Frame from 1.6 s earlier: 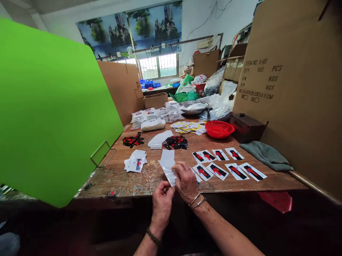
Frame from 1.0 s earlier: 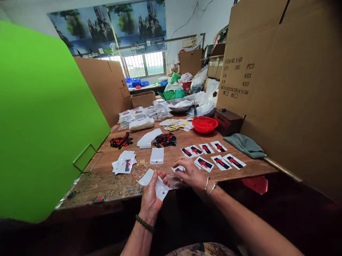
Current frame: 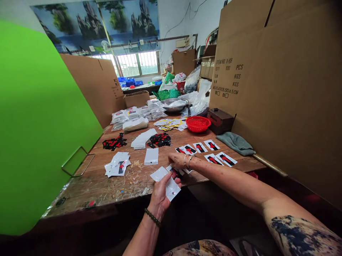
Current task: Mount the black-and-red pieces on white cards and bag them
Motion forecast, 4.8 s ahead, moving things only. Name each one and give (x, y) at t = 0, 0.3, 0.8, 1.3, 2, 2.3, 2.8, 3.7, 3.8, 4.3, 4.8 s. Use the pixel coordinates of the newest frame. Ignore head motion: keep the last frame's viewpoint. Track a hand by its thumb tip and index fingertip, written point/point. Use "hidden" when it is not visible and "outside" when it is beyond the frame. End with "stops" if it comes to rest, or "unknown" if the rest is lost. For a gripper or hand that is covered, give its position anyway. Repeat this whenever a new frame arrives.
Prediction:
white plastic bag with clear front: (165, 182) (166, 181) (163, 181) (154, 176) (153, 174) (151, 174) (152, 173) (146, 178) (151, 179) (159, 179) (150, 179)
white card with black-and-red piece: (173, 171) (173, 167) (171, 164) (177, 187) (173, 188) (171, 185) (168, 181) (158, 182) (155, 181) (158, 180) (150, 180)
left hand: (172, 174)/(172, 172) (173, 174)/(172, 172) (167, 173)/(168, 171) (152, 164)/(156, 164) (159, 166)/(160, 163) (157, 166)/(159, 163) (162, 167)/(162, 163) (156, 170)/(164, 167) (158, 171)/(165, 167) (153, 174)/(154, 169) (149, 177)/(146, 175)
right hand: (174, 167)/(171, 163) (176, 171)/(174, 167) (175, 165)/(173, 164) (174, 184)/(175, 177) (170, 186)/(172, 178) (169, 181)/(172, 173) (166, 176)/(170, 169) (161, 178)/(163, 170) (161, 178)/(163, 172) (163, 176)/(167, 176) (157, 171)/(160, 175)

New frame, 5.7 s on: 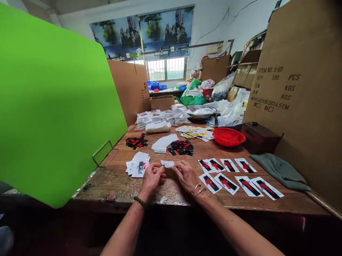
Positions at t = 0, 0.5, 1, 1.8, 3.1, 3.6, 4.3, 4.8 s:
white plastic bag with clear front: (168, 164) (168, 178) (172, 178) (177, 177) (176, 177) (175, 178) (175, 175) (169, 180)
left hand: (164, 166)/(160, 167) (180, 186)/(174, 183) (174, 186)/(174, 186) (175, 184)/(173, 183) (174, 184)/(171, 186) (174, 184)/(171, 185) (173, 185)/(172, 191) (175, 176)/(176, 174)
right hand: (174, 168)/(173, 172) (179, 181)/(179, 186) (172, 189)/(175, 192) (172, 187)/(175, 190) (172, 187)/(175, 191) (174, 186)/(175, 190) (178, 185)/(175, 185) (179, 179)/(176, 176)

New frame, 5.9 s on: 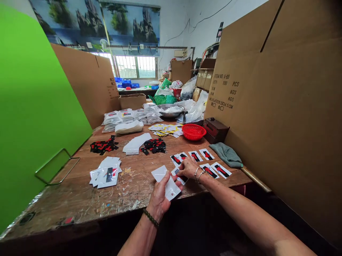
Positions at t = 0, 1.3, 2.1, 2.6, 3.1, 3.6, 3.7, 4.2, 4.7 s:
white plastic bag with clear front: (166, 182) (154, 186) (157, 186) (156, 190) (158, 191) (158, 196) (158, 193) (143, 189) (116, 183)
white card with black-and-red piece: (180, 175) (174, 207) (170, 195) (166, 196) (164, 191) (157, 196) (156, 194) (143, 191) (116, 187)
left hand: (170, 172)/(172, 174) (157, 172)/(158, 171) (161, 177)/(162, 173) (160, 177)/(162, 175) (159, 179)/(160, 176) (154, 188)/(156, 189) (152, 188)/(154, 190) (144, 187)/(142, 181) (114, 172)/(115, 177)
right hand: (178, 174)/(182, 173) (167, 195)/(173, 188) (168, 188)/(176, 179) (170, 196)/(176, 182) (169, 190)/(168, 187) (161, 191)/(164, 188) (159, 189)/(164, 187) (151, 177)/(154, 182) (140, 168)/(138, 169)

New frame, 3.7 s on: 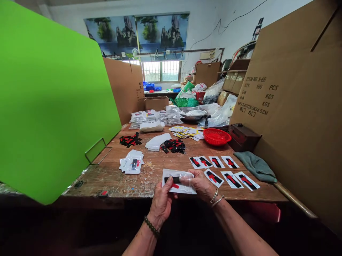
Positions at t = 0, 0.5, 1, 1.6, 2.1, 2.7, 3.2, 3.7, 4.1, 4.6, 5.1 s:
white plastic bag with clear front: (179, 181) (166, 176) (142, 168) (134, 162) (133, 159) stops
white card with black-and-red piece: (177, 182) (165, 177) (143, 171) (136, 165) (131, 161) (132, 160) (133, 158) stops
white plastic bag with clear front: hidden hidden hidden (153, 146) (162, 167) (166, 171) (166, 171) (159, 170) (161, 176) stops
left hand: (173, 177)/(173, 180) (166, 176)/(163, 172) (140, 160)/(141, 164) (139, 167)/(139, 162) (140, 164)/(130, 154) (137, 164)/(130, 155) (138, 162)/(131, 156) (160, 171)/(159, 174) (166, 181)/(159, 180) (167, 184)/(161, 188) (162, 181)/(162, 186)
right hand: (179, 180)/(182, 180) (173, 169)/(174, 174) (161, 161)/(159, 162) (158, 149)/(154, 146) (167, 170)/(165, 166) (171, 177)/(168, 175) (170, 177)/(168, 176) (168, 177)/(165, 179) (168, 180)/(167, 184) (165, 187)/(165, 190) (163, 187)/(164, 186)

